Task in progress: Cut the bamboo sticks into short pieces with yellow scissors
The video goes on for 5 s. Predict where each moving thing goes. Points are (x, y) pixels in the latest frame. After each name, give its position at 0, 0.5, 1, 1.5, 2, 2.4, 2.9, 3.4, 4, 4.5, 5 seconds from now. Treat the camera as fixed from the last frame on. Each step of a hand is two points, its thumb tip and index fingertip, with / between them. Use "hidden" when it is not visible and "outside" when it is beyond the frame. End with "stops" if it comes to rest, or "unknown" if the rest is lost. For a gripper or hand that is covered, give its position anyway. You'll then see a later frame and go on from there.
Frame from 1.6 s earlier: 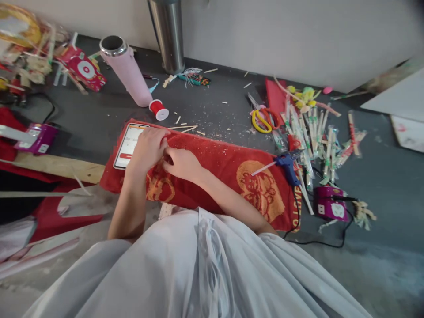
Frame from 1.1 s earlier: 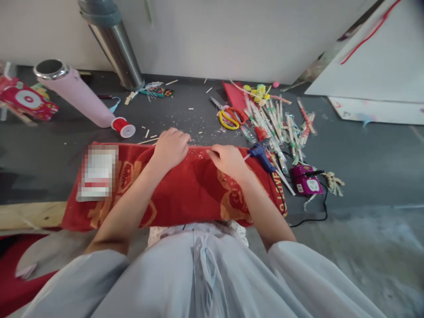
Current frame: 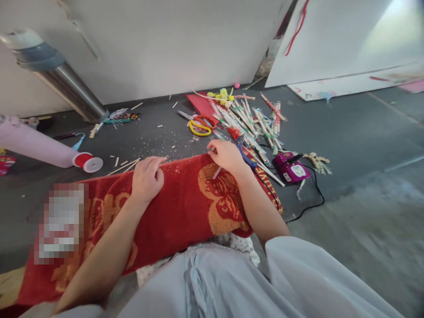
left hand: (157, 168)/(166, 160) (160, 172)/(170, 169) (162, 173)/(171, 173) (162, 172)/(171, 173) (162, 173)/(171, 173) (162, 171)/(171, 172) (162, 171)/(171, 172) (161, 172)/(171, 173) (164, 176)/(169, 177) (165, 175)/(169, 174) (165, 173)/(170, 172)
right hand: (211, 152)/(208, 150) (245, 156)/(249, 154) (242, 159)/(245, 155) (251, 160)/(251, 154) (248, 159)/(249, 153) (259, 157)/(259, 154) (276, 167)/(272, 163) (264, 162)/(262, 158) (211, 162)/(208, 161) (212, 158)/(210, 158) (254, 126)/(258, 124)

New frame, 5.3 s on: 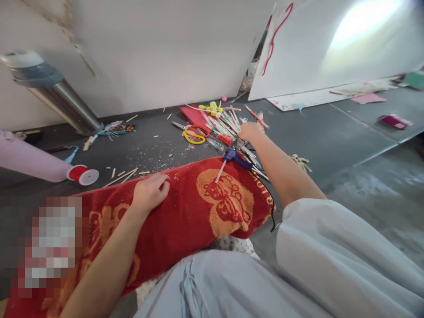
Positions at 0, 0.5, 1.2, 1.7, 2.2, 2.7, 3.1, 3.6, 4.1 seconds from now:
clear green-printed chopstick wrapper: hidden hidden (166, 132) (139, 164) (145, 180) (144, 178) (149, 178) (149, 174) (153, 171)
left hand: (164, 181)/(169, 180) (163, 181)/(168, 180) (162, 177)/(168, 174) (137, 161)/(145, 160) (126, 159)/(133, 167) (129, 160)/(137, 169) (135, 160)/(141, 170) (126, 164)/(138, 163) (113, 163)/(123, 162)
right hand: (241, 136)/(243, 132) (246, 128)/(249, 126) (183, 150)/(183, 159) (162, 184)/(166, 191) (162, 195)/(168, 203) (160, 195)/(164, 204) (160, 194)/(164, 204) (162, 187)/(169, 197) (172, 174)/(176, 184)

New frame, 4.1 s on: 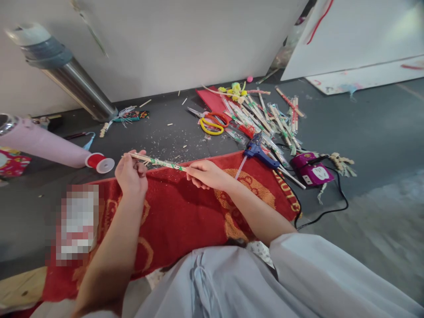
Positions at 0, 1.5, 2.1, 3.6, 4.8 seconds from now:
clear green-printed chopstick wrapper: (166, 164) (181, 148) (191, 145) (202, 113) (207, 117)
bamboo stick: hidden (140, 157) (143, 156) (151, 165) (158, 169)
bamboo stick: hidden (140, 154) (143, 154) (154, 162) (161, 167)
left hand: (126, 153)/(135, 153) (113, 160)/(115, 156) (112, 160)/(115, 157) (119, 159)/(121, 155) (129, 157)/(133, 155)
right hand: (185, 169)/(189, 180) (209, 142)/(211, 150) (225, 136)/(224, 143) (229, 131)/(224, 137) (214, 142)/(210, 142)

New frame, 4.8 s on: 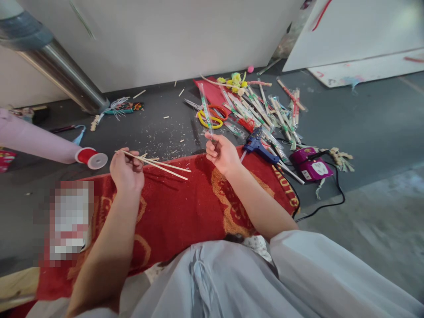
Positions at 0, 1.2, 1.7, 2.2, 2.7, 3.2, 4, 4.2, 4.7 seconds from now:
clear green-printed chopstick wrapper: (205, 109) (192, 126) (192, 128) (188, 133) stops
bamboo stick: (154, 165) (159, 167) (160, 168) (160, 168) (161, 168) (159, 165) (165, 156) (164, 156) (147, 157)
bamboo stick: (156, 163) (161, 164) (162, 166) (162, 165) (163, 166) (161, 164) (166, 155) (166, 155) (174, 156)
left hand: (122, 152)/(126, 150) (128, 149)/(134, 150) (130, 146)/(136, 151) (130, 146)/(136, 151) (131, 146)/(136, 151) (125, 149)/(133, 151) (172, 158)/(177, 159) (172, 158)/(176, 162) (147, 147)/(150, 156)
right hand: (212, 136)/(208, 136) (207, 140)/(204, 131) (201, 148)/(203, 135) (199, 149)/(196, 147) (197, 151)/(194, 151) (175, 175)/(178, 169) (179, 170)/(188, 180) (178, 171)/(189, 181) (183, 167)/(184, 175)

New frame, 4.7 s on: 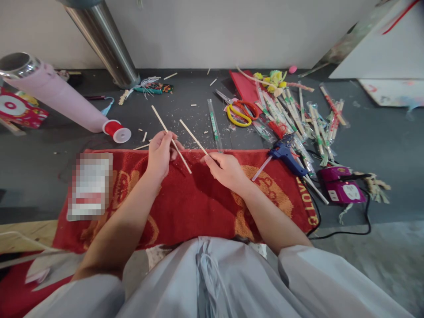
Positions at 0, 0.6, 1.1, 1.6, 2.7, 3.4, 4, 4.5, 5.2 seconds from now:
yellow and red scissors: (238, 110) (238, 110) (238, 110) (238, 110) (234, 111) (244, 96) (233, 144) (224, 153) (217, 160)
bamboo stick: (172, 140) (183, 136) (197, 147) (201, 148) (204, 153) (191, 146) (173, 144) (174, 142) (181, 145)
bamboo stick: (199, 144) (189, 155) (195, 161) stops
left hand: (173, 129)/(174, 139) (183, 141)/(186, 145) (197, 152)/(197, 154) (197, 154)/(200, 150) (201, 159)/(203, 157) (190, 150)/(195, 143) (178, 143)/(181, 142) (178, 142)/(179, 136) (185, 146)/(186, 139)
right hand: (205, 157)/(203, 165) (206, 156)/(202, 151) (215, 148)/(212, 153) (241, 138)/(234, 134) (239, 120)/(245, 104) (245, 116)/(243, 107) (223, 154)/(226, 141) (213, 165)/(218, 153) (208, 172)/(215, 154)

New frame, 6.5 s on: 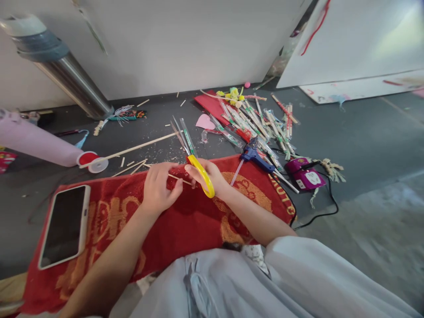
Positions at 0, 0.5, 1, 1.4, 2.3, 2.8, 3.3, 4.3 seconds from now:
yellow and red scissors: (194, 163) (185, 170) (183, 174) stops
bamboo stick: (136, 148) (121, 156) (121, 161) (122, 160) (123, 160) (123, 160) (121, 163) (122, 165)
left hand: (178, 179)/(177, 168) (202, 204)/(184, 161) (206, 208)/(188, 163) (206, 208)/(186, 162) (205, 208)/(185, 161) (205, 207)/(187, 161) (206, 211)/(186, 161) (205, 211)/(187, 164)
right hand: (180, 167)/(190, 173) (170, 179)/(180, 177) (169, 183)/(179, 180) stops

